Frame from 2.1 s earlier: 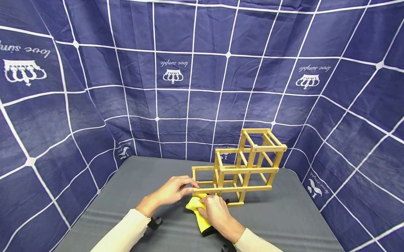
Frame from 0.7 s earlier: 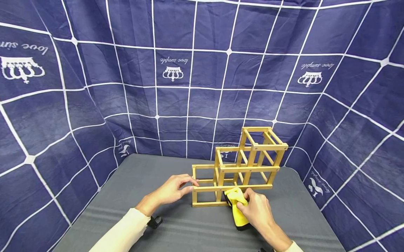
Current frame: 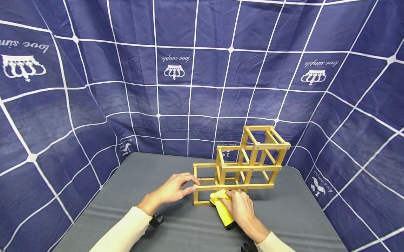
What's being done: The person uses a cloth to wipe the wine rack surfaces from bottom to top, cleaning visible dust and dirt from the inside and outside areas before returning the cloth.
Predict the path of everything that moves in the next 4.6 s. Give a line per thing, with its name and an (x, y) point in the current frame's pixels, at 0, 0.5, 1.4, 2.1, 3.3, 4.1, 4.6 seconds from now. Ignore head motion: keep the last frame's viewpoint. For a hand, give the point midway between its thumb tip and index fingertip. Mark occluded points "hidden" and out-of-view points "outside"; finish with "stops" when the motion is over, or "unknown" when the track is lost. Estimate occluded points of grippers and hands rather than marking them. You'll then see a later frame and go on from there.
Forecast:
yellow cloth with black trim: (222, 206) (222, 206) (258, 204) (250, 205) (252, 209) (233, 193) (210, 194)
right hand: (220, 200) (220, 199) (258, 198) (247, 198) (251, 202) (230, 192) (208, 196)

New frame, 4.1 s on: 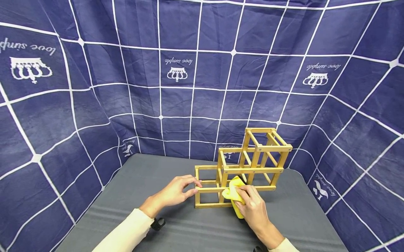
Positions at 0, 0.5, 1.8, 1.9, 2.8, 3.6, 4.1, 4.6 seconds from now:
yellow cloth with black trim: (235, 195) (212, 196) (245, 195) (254, 195) (258, 197) (243, 190) (228, 191) (226, 192)
right hand: (232, 194) (209, 198) (246, 199) (254, 196) (261, 192) (245, 189) (229, 182) (224, 185)

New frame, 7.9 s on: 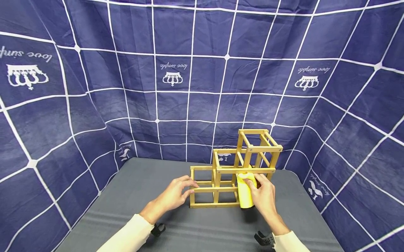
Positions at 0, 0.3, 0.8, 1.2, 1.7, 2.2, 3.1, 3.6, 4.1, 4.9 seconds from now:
yellow cloth with black trim: (246, 189) (246, 191) (275, 193) (293, 180) (268, 185) (264, 186) (278, 182) (268, 183) (237, 180) (228, 177)
right hand: (245, 181) (247, 183) (279, 187) (300, 179) (272, 179) (266, 184) (284, 182) (276, 183) (239, 179) (228, 178)

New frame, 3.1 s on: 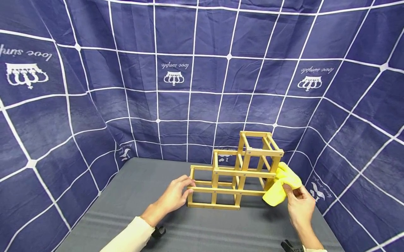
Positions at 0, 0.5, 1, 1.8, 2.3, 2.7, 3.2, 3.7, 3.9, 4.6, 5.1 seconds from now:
yellow cloth with black trim: (280, 184) (270, 185) (239, 182) (229, 179) (266, 181) (269, 181) (250, 173) (247, 175) (247, 176) (265, 178) (302, 165)
right hand: (286, 183) (278, 185) (241, 181) (230, 180) (267, 181) (271, 180) (254, 164) (248, 170) (247, 168) (269, 170) (310, 162)

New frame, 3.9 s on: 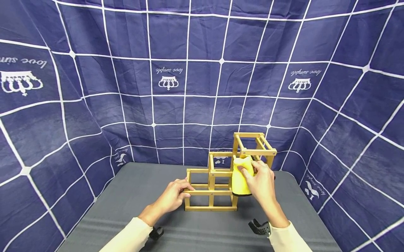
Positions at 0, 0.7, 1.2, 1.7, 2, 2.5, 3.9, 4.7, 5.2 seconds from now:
yellow cloth with black trim: (242, 176) (260, 177) (295, 164) (274, 169) (271, 170) (271, 172) (250, 153) (274, 154) (289, 163)
right hand: (242, 168) (263, 170) (302, 161) (274, 161) (271, 160) (271, 164) (252, 153) (279, 151) (297, 160)

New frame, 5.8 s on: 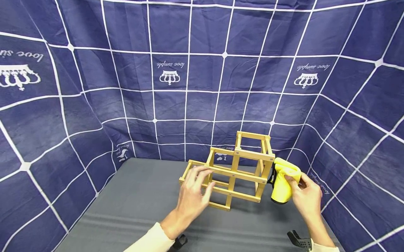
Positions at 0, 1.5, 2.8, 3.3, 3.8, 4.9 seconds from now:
yellow cloth with black trim: (284, 179) (271, 190) (263, 191) (258, 193) (234, 189) (232, 202)
wooden wine rack: (232, 173) (222, 171) (223, 172) (219, 171) stops
left hand: (210, 178) (204, 171) (222, 188) (203, 181) stops
right hand: (289, 176) (275, 186) (267, 188) (259, 189) (238, 182) (231, 193)

